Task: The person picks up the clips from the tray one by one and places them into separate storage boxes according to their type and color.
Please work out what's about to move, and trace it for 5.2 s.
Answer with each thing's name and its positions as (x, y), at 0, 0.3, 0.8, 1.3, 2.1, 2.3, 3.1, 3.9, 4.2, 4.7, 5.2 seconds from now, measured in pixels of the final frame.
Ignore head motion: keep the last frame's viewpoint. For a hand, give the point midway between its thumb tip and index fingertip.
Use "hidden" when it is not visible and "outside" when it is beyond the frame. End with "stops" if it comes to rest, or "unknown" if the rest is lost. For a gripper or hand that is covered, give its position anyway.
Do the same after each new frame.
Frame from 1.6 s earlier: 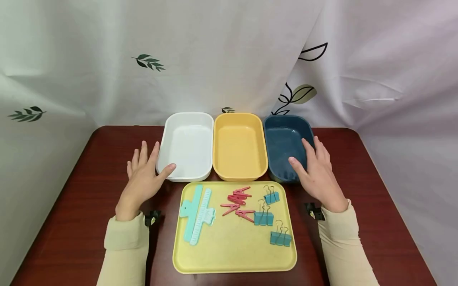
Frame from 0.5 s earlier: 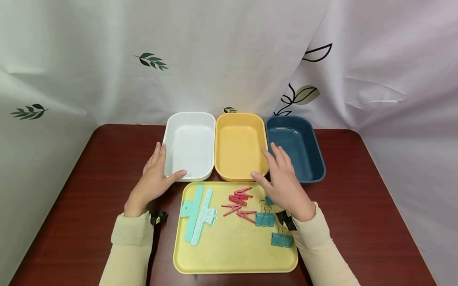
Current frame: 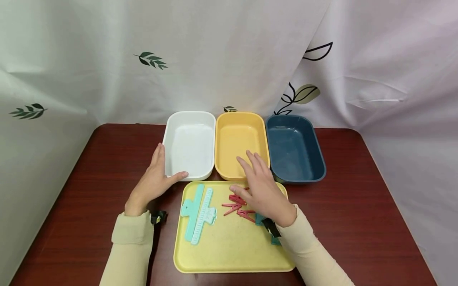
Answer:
right hand: (231, 174) (220, 181) (201, 191) (190, 201) (183, 209) (182, 209) (178, 212) (181, 210) (184, 211) (186, 214) (187, 218)

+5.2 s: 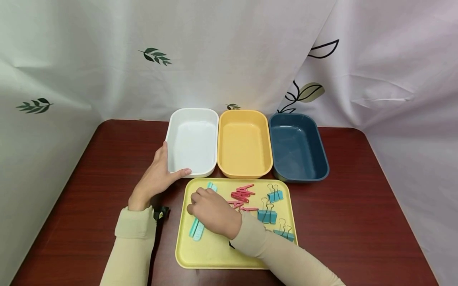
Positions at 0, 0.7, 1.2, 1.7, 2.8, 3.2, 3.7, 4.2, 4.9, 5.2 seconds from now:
mint green plastic bag clip: (200, 209) (203, 208) (204, 206) (203, 205) (198, 202) (198, 197) (198, 187) (200, 173) (200, 158) (198, 150)
right hand: (189, 214) (197, 208) (197, 207) (196, 205) (197, 202) (198, 196) (198, 184) (200, 172) (198, 156) (196, 148)

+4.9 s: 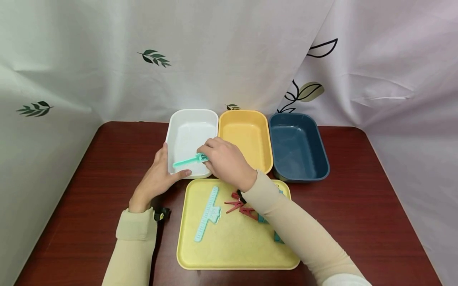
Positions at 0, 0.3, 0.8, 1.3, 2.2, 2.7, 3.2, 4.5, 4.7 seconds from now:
mint green plastic bag clip: (200, 159) (198, 150) (197, 144) (194, 141) (186, 142) (181, 142) (177, 144) (181, 152) (183, 152)
right hand: (197, 157) (196, 149) (195, 142) (192, 137) (182, 138) (178, 140) (172, 142) (177, 150) (178, 150)

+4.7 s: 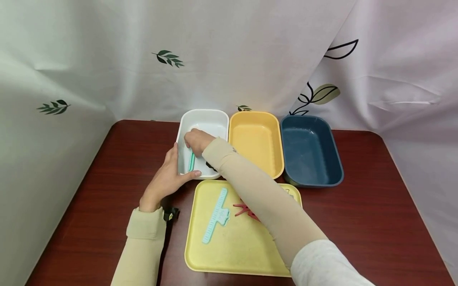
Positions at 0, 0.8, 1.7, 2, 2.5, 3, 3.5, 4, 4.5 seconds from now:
right hand: (189, 150) (189, 151) (179, 147) (178, 148) (183, 153) (187, 164) (195, 180) (205, 192) (211, 199)

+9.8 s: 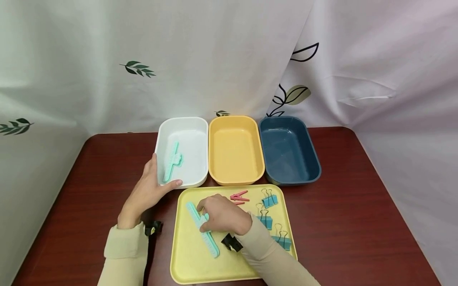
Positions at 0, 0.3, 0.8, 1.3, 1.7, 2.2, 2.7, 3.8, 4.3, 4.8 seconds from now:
pale mint plastic bag clip: (203, 229) (204, 229) (204, 227) (204, 220) (202, 213) (200, 206) (196, 199) (190, 176) (187, 169) (186, 163)
right hand: (195, 225) (194, 226) (195, 222) (195, 214) (194, 207) (192, 200) (188, 192) (183, 169) (181, 160) (181, 154)

